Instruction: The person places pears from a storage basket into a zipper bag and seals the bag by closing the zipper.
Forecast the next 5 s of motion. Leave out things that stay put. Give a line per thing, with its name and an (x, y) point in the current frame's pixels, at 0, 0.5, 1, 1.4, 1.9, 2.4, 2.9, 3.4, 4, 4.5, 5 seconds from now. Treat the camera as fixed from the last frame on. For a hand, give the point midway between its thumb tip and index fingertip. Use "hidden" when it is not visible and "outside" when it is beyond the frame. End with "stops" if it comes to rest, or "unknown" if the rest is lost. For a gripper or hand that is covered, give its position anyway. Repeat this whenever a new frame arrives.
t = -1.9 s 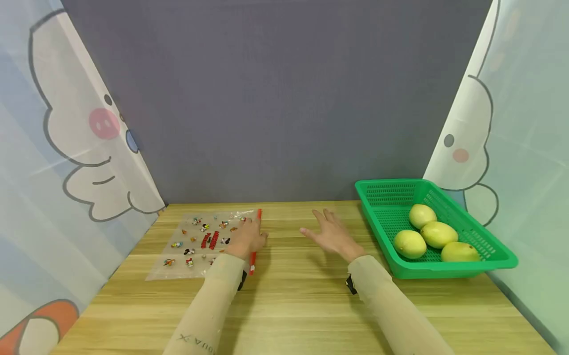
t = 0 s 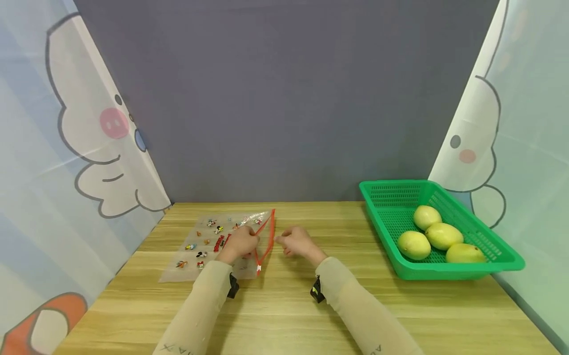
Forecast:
clear zipper bag with red seal: (223, 246) (230, 247) (238, 246) (247, 240) (254, 236) (270, 229) (275, 227) (278, 227) (283, 227) (289, 229) (293, 230)
left hand: (255, 240) (262, 240) (271, 238) (274, 231) (274, 218) (266, 211) (261, 211) (268, 209) (270, 210) (275, 210) (281, 210)
right hand: (276, 242) (274, 249) (281, 244) (288, 241) (296, 238) (306, 232) (314, 227) (323, 222) (331, 219) (330, 223) (333, 223)

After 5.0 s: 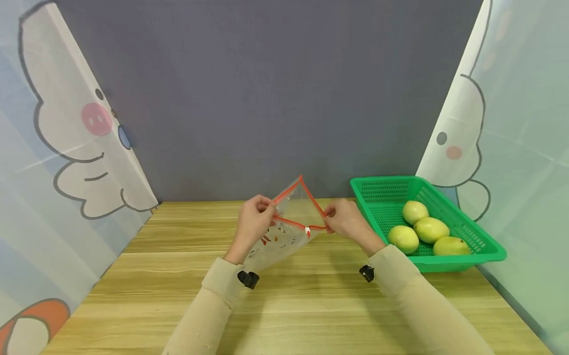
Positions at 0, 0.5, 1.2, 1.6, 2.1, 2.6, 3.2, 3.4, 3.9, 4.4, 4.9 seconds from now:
yellow pear: (403, 239) (403, 239) (403, 239) (403, 239) (403, 239) (403, 239) (400, 238) (401, 240) (401, 239) (404, 233) (400, 225)
right hand: (325, 220) (330, 221) (357, 214) (375, 215) (392, 221) (393, 235) (397, 243) (397, 246) (396, 243) (395, 235) (391, 224)

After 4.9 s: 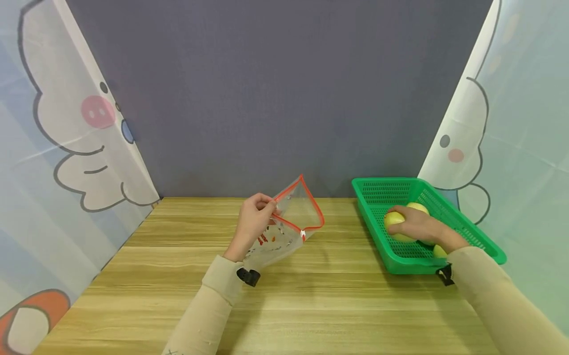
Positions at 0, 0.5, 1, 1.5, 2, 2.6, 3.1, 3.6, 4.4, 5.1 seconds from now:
clear zipper bag with red seal: (284, 225) (281, 226) (283, 228) (285, 229) (281, 230) (281, 231) (282, 230) (281, 231) (276, 235) (272, 236)
yellow pear: (400, 226) (392, 219) (381, 218) (363, 213) (338, 209) (321, 211) (310, 214) (306, 216) (276, 246) (272, 250)
right hand: (391, 225) (384, 215) (372, 212) (353, 206) (327, 203) (309, 203) (299, 207) (294, 212) (297, 211) (313, 210)

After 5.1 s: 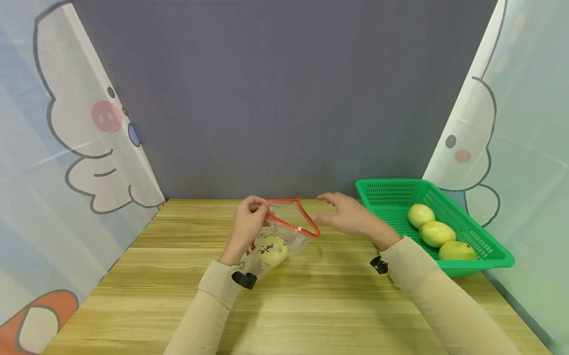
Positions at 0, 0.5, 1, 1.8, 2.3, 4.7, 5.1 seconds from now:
clear zipper bag with red seal: (274, 236) (273, 234) (277, 228) (283, 220) stops
yellow pear: (458, 251) (458, 251) (458, 251) (458, 251) (458, 251) hidden (432, 239)
left hand: (266, 206) (265, 202) (269, 194) (267, 179) (265, 181) stops
right hand: (314, 209) (343, 202) (370, 198) (404, 200) (426, 212) unknown

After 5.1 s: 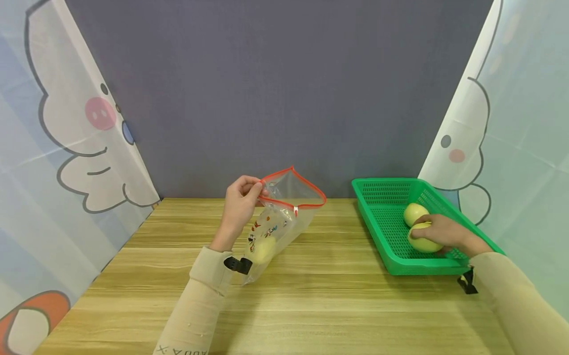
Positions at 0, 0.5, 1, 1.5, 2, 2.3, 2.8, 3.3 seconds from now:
yellow pear: (427, 238) (418, 224) (405, 212) (392, 201) (377, 192) (368, 187) (352, 183) (336, 183)
right hand: (419, 232) (411, 216) (397, 205) (383, 194) (370, 184) (360, 178) (345, 173) (330, 171)

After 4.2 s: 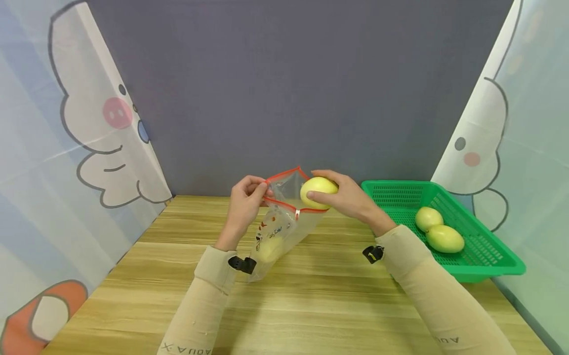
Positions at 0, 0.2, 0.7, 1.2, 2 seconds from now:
yellow pear: hidden (305, 213) (290, 245) stops

